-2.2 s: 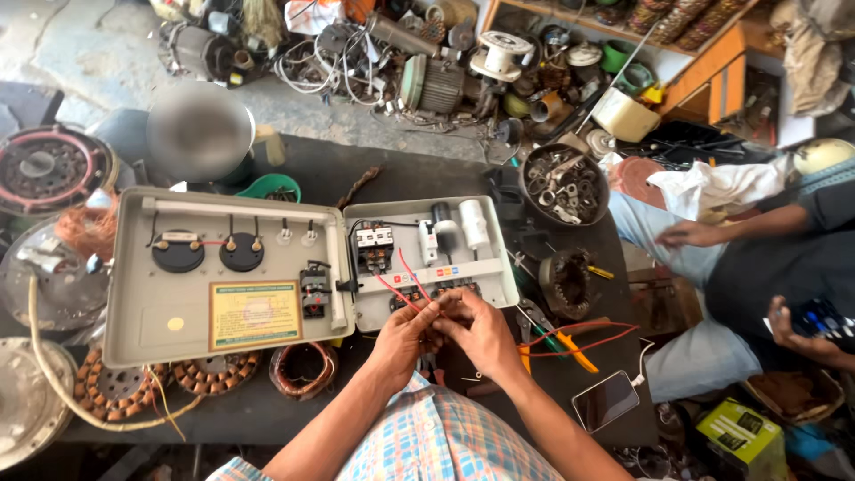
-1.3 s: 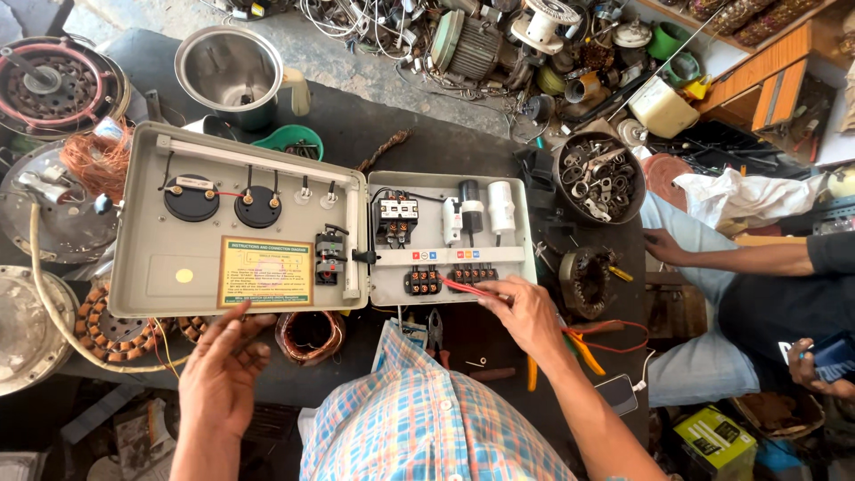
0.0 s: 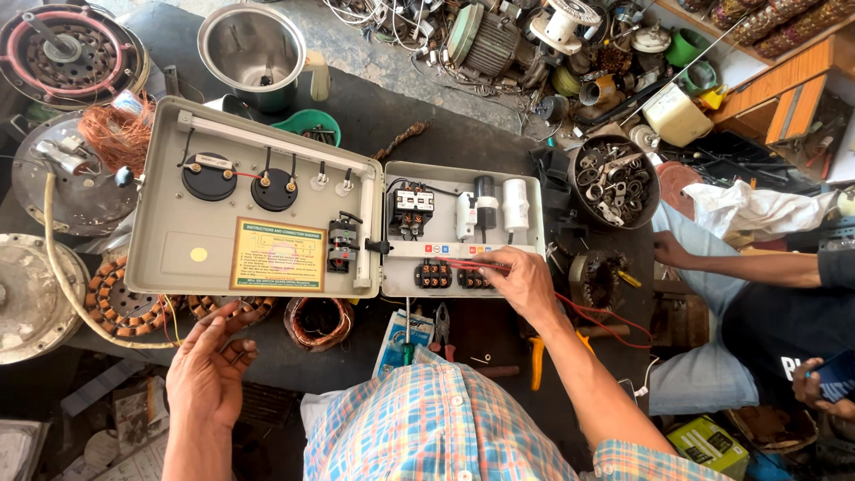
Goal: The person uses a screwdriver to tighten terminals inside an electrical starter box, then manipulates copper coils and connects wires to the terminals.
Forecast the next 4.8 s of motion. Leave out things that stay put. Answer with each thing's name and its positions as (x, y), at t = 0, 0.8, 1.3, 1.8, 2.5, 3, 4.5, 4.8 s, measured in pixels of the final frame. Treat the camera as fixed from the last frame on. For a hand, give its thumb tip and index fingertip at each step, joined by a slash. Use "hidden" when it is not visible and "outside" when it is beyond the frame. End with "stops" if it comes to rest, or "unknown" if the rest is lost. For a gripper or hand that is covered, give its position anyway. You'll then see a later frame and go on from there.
grey starter box with hinged lid: (341, 216) (340, 219) (340, 221) (342, 219) (348, 224) (367, 225) (417, 218) (381, 228)
red wire leads: (514, 274) (507, 276) (507, 279) (509, 276) (512, 277) (514, 277) (547, 277) (547, 276)
left hand: (216, 319)/(231, 308) (185, 293)/(162, 277) (191, 292)/(170, 275) (211, 290)/(168, 271) (248, 292)/(178, 270) (340, 304)/(255, 280) (417, 308)/(355, 244) (392, 324)/(367, 308)
right hand: (481, 270)/(478, 258) (470, 270)/(468, 264) (461, 270)/(459, 267) (462, 268)/(458, 266) (476, 272)/(466, 267) stops

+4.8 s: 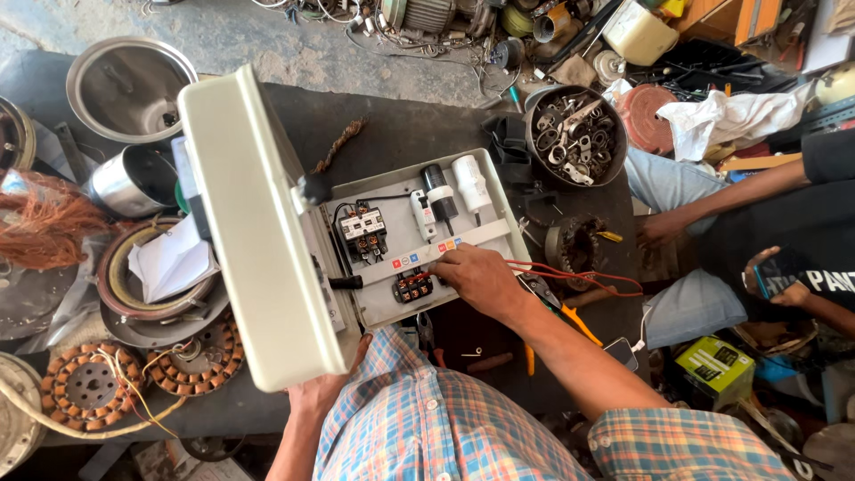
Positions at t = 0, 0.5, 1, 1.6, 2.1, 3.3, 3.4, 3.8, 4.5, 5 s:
left hand: (368, 344)/(340, 331) (362, 340)/(339, 322) (357, 351)/(341, 328) (321, 339)/(329, 320) (335, 347)/(349, 325) (339, 352)/(357, 332) (337, 352)/(358, 334) (351, 340)/(357, 318) (352, 341)/(348, 322) (353, 348)/(344, 333)

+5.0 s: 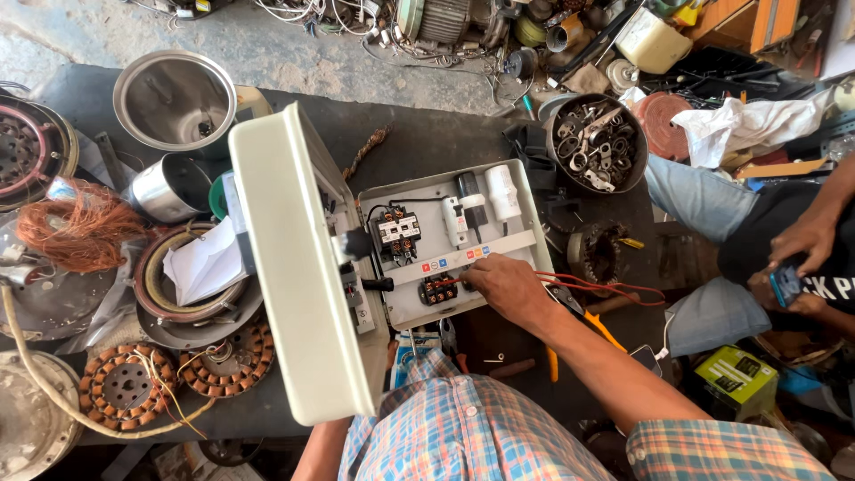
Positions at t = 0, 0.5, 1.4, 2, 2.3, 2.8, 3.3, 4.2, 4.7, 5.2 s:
grey starter box with hinged lid: (371, 254) (370, 253) (369, 250) (363, 247) (350, 247) (339, 241) (325, 245) (314, 256) (306, 266) (318, 252)
red wire leads: (541, 275) (543, 276) (541, 276) (543, 276) (547, 272) (646, 242) outside outside (820, 304) (775, 318)
left hand: (384, 350)/(375, 335) (391, 343)/(376, 334) (390, 350)/(384, 339) (384, 349)/(369, 332) (375, 341)/(353, 332) (345, 330)/(322, 308) (296, 342)/(281, 320) (287, 337)/(276, 314) (292, 344)/(278, 333) (274, 374)/(262, 356)
right hand: (475, 283)/(464, 278) (476, 281)/(467, 278) (476, 281)/(465, 277) (478, 279)/(465, 276) (478, 280)/(466, 270) (660, 248)/(663, 235) outside outside outside outside

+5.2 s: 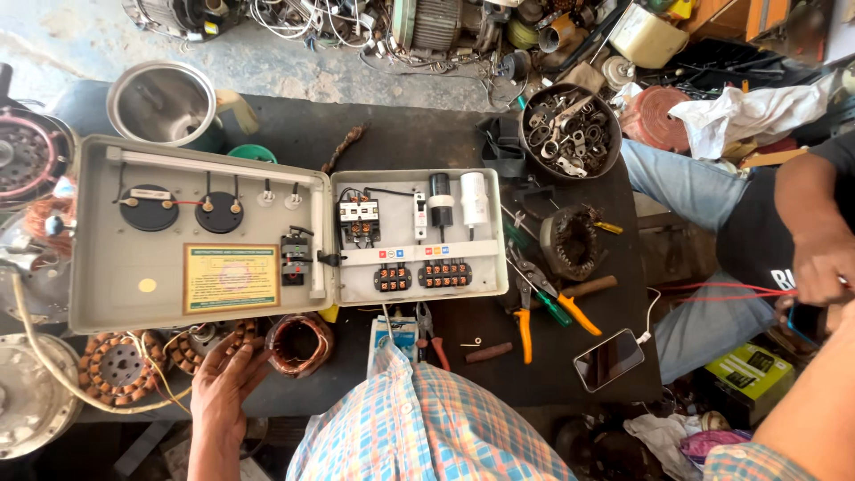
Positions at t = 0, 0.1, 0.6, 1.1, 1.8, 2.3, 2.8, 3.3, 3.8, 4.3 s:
green-handled screwdriver: (389, 329) (389, 329) (387, 339) (421, 371) (416, 304) (409, 301) (409, 280) (406, 287) (405, 284) (392, 292)
left hand: (244, 348)/(236, 334) (240, 352)/(231, 338) (245, 335)/(244, 321) (239, 321)/(249, 314) (246, 321)/(248, 309) (249, 323)/(254, 314) stops
right hand: (842, 222)/(848, 215) (835, 224)/(842, 216) (397, 375)/(387, 356) (432, 402)/(429, 380) (416, 319)/(423, 295) (405, 313)/(409, 284) (394, 287)/(399, 248) (389, 292)/(399, 256) (392, 294)/(393, 261) (383, 304)/(382, 276)

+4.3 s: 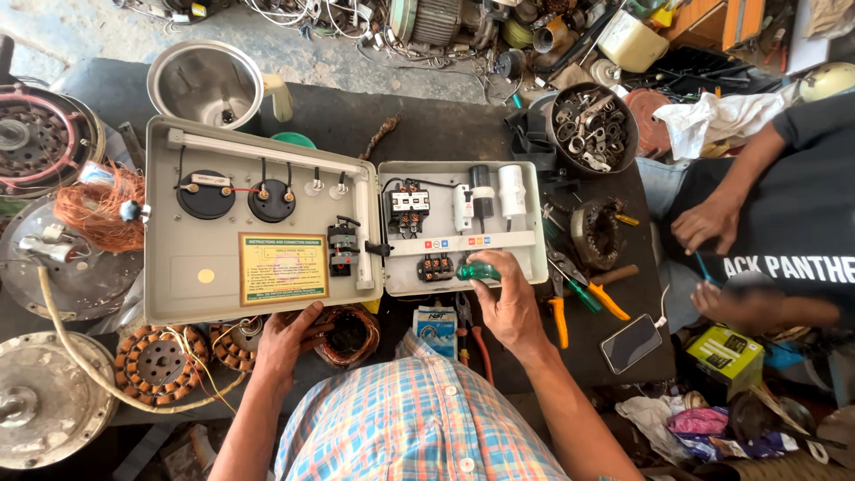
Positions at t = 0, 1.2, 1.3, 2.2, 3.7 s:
green-handled screwdriver: (469, 271) (457, 271) (460, 269) (516, 255) (467, 193)
right hand: (471, 281)/(481, 252) (458, 282)/(460, 248) (457, 275)/(469, 237) (525, 263)/(549, 249) (468, 211)/(468, 190)

